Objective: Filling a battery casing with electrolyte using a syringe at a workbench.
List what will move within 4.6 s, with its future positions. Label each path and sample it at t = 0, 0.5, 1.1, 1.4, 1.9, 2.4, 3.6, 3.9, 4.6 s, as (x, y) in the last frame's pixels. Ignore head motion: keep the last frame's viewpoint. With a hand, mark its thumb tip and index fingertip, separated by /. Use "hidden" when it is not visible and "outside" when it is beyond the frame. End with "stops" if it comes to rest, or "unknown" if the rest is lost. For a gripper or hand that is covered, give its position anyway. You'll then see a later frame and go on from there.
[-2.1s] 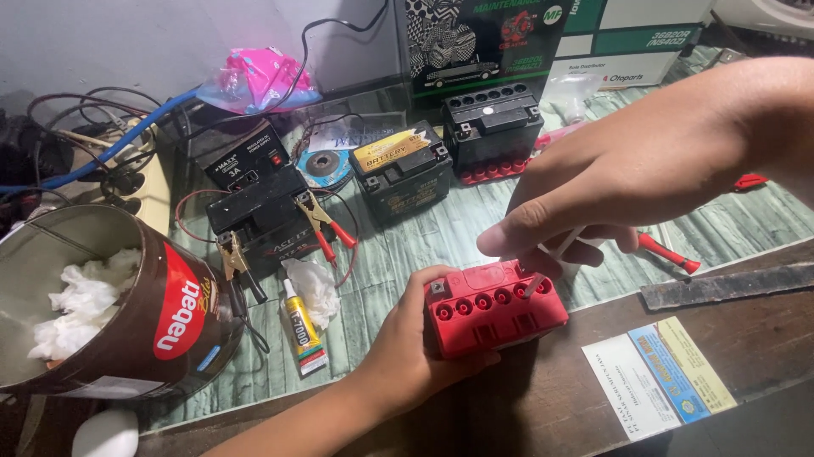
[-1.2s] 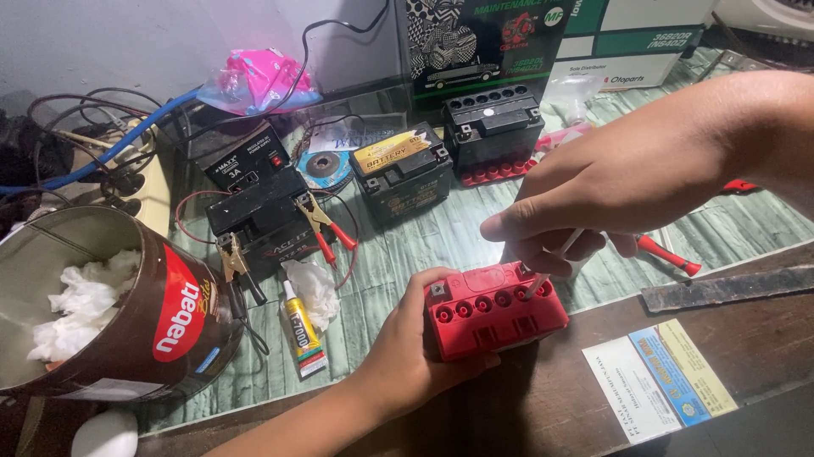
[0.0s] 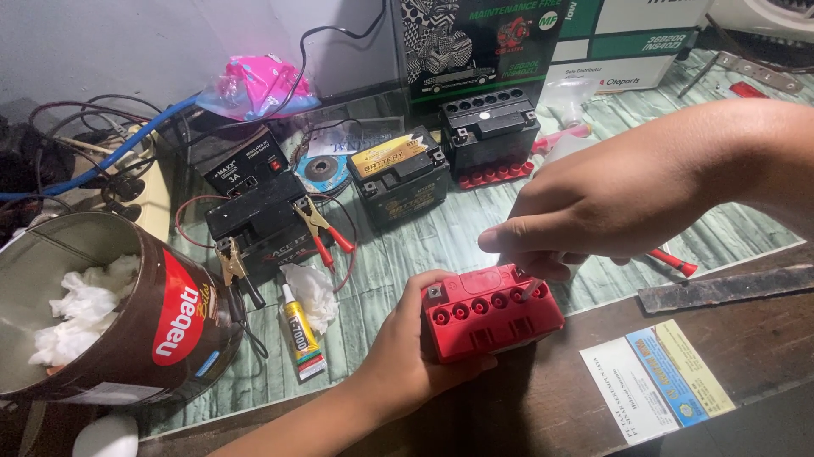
thin clear syringe with white plunger: (542, 273) (540, 275) (554, 260) (548, 260) (546, 265) (540, 269) (539, 271) (538, 272) (535, 279)
right hand: (482, 243)/(578, 282) (479, 248)/(585, 273) (466, 243)/(584, 295) (454, 244)/(578, 274) (454, 240)/(578, 274) (457, 236)/(569, 277) (457, 239)/(565, 273) (457, 242)/(564, 279) (461, 268)/(572, 255)

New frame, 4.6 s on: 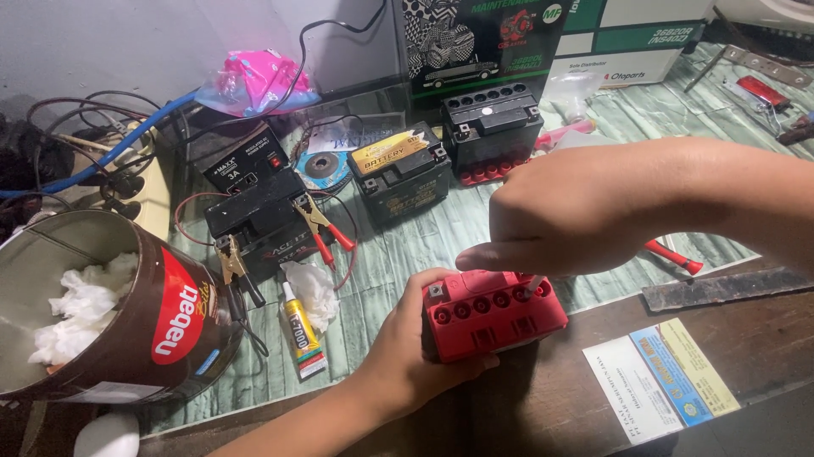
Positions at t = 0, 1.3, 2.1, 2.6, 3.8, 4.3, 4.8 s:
thin clear syringe with white plunger: (538, 279) (557, 279) (604, 158) (626, 151) (635, 126) (635, 129) (629, 137)
left hand: (493, 370)/(457, 280) (496, 371)/(455, 280) (609, 268)/(595, 171) (634, 180)/(629, 138) (628, 205)/(642, 132) (641, 229)/(646, 137) (633, 232)/(633, 148)
right hand: (463, 268)/(577, 255) (574, 259)/(554, 268) (623, 165)/(645, 154) (633, 152)/(653, 145) (658, 132)/(645, 98) (633, 136)/(632, 93) (628, 148)/(616, 97)

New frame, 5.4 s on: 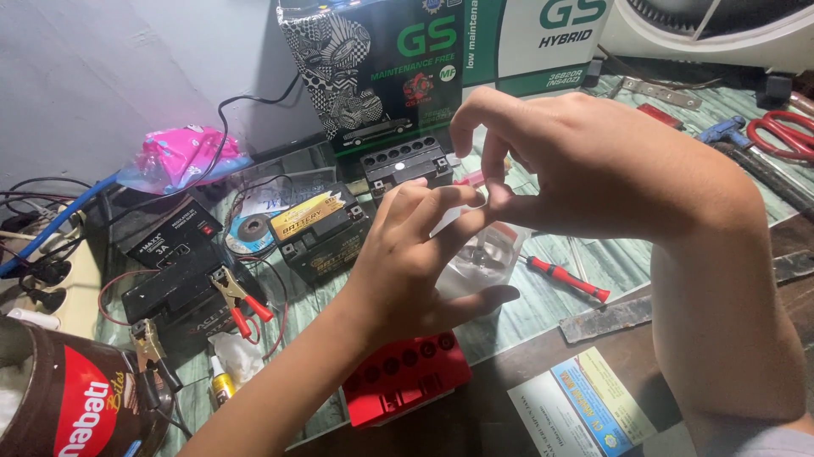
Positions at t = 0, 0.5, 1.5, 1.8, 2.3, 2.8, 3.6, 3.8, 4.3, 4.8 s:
thin clear syringe with white plunger: (486, 207) (485, 214) (490, 216) (485, 215) (482, 208) (498, 231) (555, 276) (571, 282) (598, 292) (596, 283)
left hand: (515, 294)/(490, 215) (512, 298)/(490, 222) (504, 283)/(501, 236) (483, 274)/(487, 230) (474, 231)/(465, 206) (487, 241)/(483, 230) (431, 340)/(408, 208) (360, 375)/(371, 285) (412, 429)/(369, 316) (409, 429)/(379, 336)
right hand: (492, 199)/(474, 159) (500, 196)/(475, 149) (536, 176)/(503, 119) (525, 167)/(498, 110) (532, 153)/(530, 97) (542, 226)/(470, 203) (660, 307)/(532, 257) (711, 324)/(559, 267) (764, 346)/(583, 276) (750, 323)/(585, 266)

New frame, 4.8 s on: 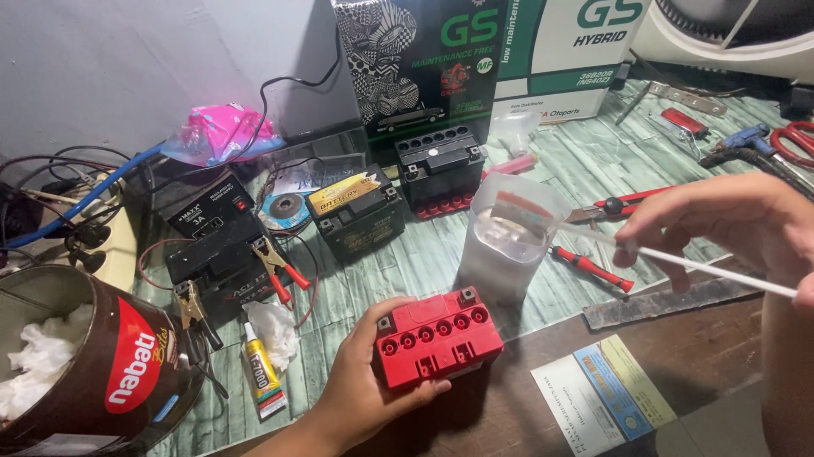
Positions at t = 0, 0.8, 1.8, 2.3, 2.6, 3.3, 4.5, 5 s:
thin clear syringe with white plunger: (639, 250) (538, 262) (503, 264) (471, 273) (460, 280) (459, 295) (459, 304) (457, 304)
right hand: (795, 273)/(623, 241) (639, 169)/(561, 279) (574, 193)/(491, 239) (505, 207)/(457, 272) (465, 228)/(473, 300) (486, 275)/(449, 322) (470, 295)/(445, 323) (458, 282)/(444, 327)

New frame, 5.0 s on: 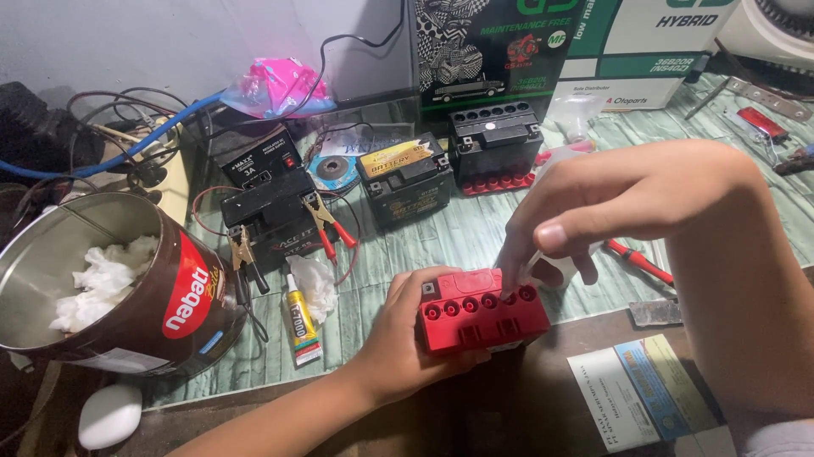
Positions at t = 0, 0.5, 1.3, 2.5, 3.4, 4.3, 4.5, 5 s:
thin clear syringe with white plunger: (528, 268) (529, 269) (521, 275) (521, 276) (563, 214) (596, 176) (609, 183) (596, 161)
left hand: (483, 361)/(458, 277) (481, 361)/(457, 276) (484, 362)/(459, 277) (484, 361)/(458, 278) (483, 360)/(456, 276) (436, 328)/(442, 250) (467, 342)/(455, 243) (616, 304)/(599, 171)
right hand: (538, 242)/(505, 293) (537, 254)/(514, 290) (523, 257)/(530, 291) (530, 267)/(510, 288) (610, 200)/(573, 221) (634, 154)/(627, 155) (615, 159)/(629, 163) (618, 157)/(603, 158)

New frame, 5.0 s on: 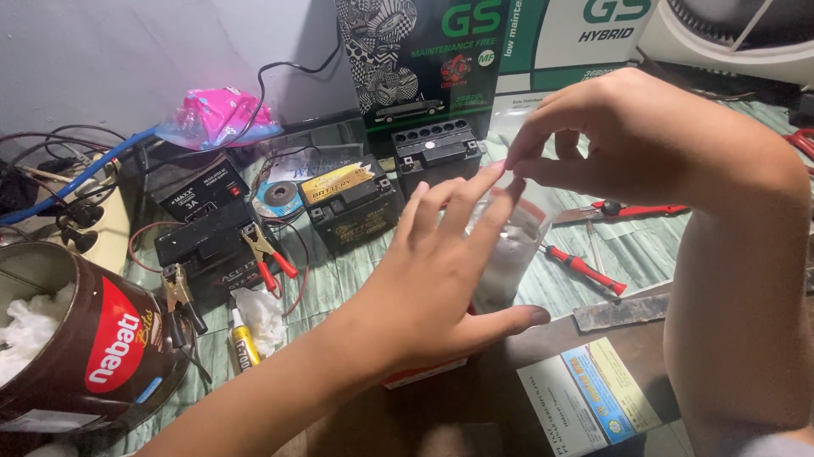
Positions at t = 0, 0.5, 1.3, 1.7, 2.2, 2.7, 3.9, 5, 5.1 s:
thin clear syringe with white plunger: (513, 180) (503, 179) (501, 187) (503, 196) (499, 207) (493, 203) (515, 201) (534, 236) (539, 238)
left hand: (538, 321)/(513, 192) (516, 296)/(511, 183) (518, 304)/(510, 183) (514, 316)/(508, 189) (507, 327)/(498, 208) (501, 309)/(492, 211) (498, 216)/(492, 204) (492, 244)/(470, 174) (472, 249)/(453, 191)
right hand: (535, 175)/(523, 176) (538, 166)/(532, 175) (505, 195)/(508, 156) (515, 181)/(505, 142) (518, 189)/(503, 134) (524, 176)/(505, 129) (525, 201)/(481, 160) (576, 249)/(519, 241) (589, 259)/(524, 240)

